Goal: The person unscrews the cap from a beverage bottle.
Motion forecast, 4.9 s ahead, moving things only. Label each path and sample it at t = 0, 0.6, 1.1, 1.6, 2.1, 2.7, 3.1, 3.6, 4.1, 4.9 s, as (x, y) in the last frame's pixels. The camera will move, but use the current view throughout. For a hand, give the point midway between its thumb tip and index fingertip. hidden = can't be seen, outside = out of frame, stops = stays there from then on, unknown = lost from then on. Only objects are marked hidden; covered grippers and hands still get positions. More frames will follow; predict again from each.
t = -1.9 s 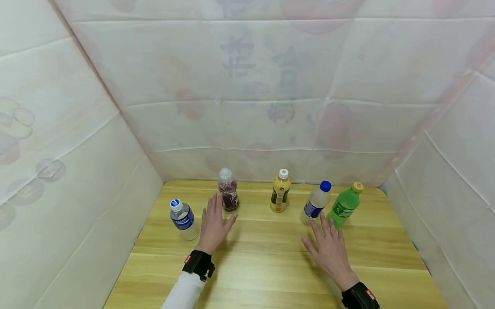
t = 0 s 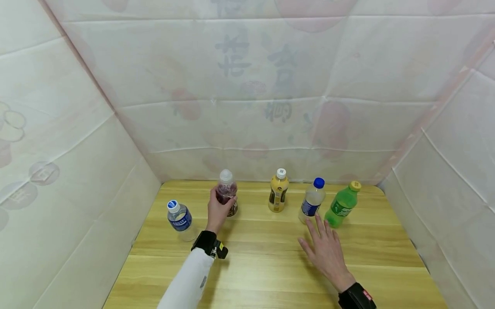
purple juice bottle: (227, 195) (241, 210) (248, 219) (250, 223) (251, 227) (254, 230) (255, 231) stops
translucent white bottle cap: (226, 175) (248, 190) (267, 207) (274, 214) (277, 216) (277, 215) (278, 213) (277, 214) (276, 216) (276, 219)
left hand: (223, 192) (239, 209) (248, 220) (251, 225) (253, 228) (256, 232) (259, 232) (261, 235) stops
right hand: (302, 232) (288, 228) (279, 217) (272, 212) (270, 215) stops

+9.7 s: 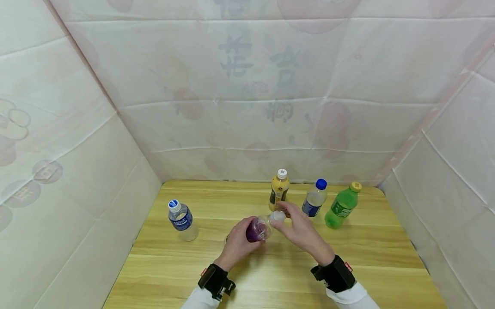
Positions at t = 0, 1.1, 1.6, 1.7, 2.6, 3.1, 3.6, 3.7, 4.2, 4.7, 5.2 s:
purple juice bottle: (254, 231) (255, 230) (253, 230) (252, 230) (247, 227) (243, 225) (241, 223) (241, 223) (241, 223) (239, 220) (233, 213)
translucent white bottle cap: (277, 218) (279, 215) (280, 215) (282, 215) (283, 227) (281, 238) (281, 244) stops
left hand: (256, 233) (257, 233) (255, 233) (254, 233) (248, 228) (244, 225) (242, 222) (242, 222) (241, 223) (239, 219) (231, 210)
right hand: (272, 214) (271, 216) (273, 217) (274, 217) (275, 230) (275, 241) (276, 247) (277, 247) (277, 250) (276, 245) (283, 239)

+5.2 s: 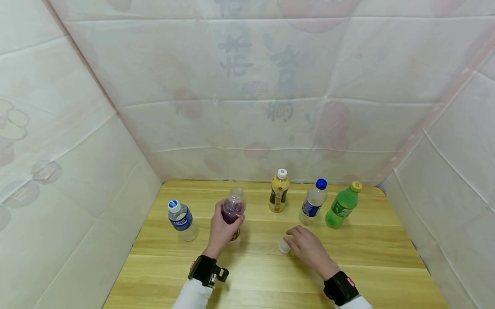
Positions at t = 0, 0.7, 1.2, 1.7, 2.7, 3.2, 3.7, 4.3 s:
purple juice bottle: (233, 213) (234, 201) (231, 199) stops
left hand: (231, 210) (231, 196) (227, 194) (225, 194) (218, 200) (220, 216) (219, 220) (222, 223)
right hand: (283, 239) (283, 240) (282, 241) (281, 241) (282, 221) (282, 204) (280, 190) (282, 183)

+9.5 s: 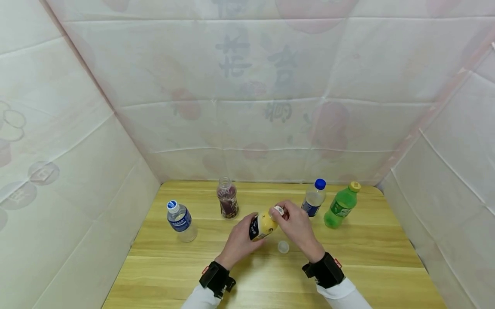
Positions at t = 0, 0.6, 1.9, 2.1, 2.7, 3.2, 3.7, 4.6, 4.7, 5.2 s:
left hand: (258, 229) (262, 230) (264, 238) (265, 238) (265, 238) (264, 234) stops
right hand: (270, 212) (269, 216) (269, 222) (269, 222) (269, 223) (273, 215) (274, 216) (271, 219) stops

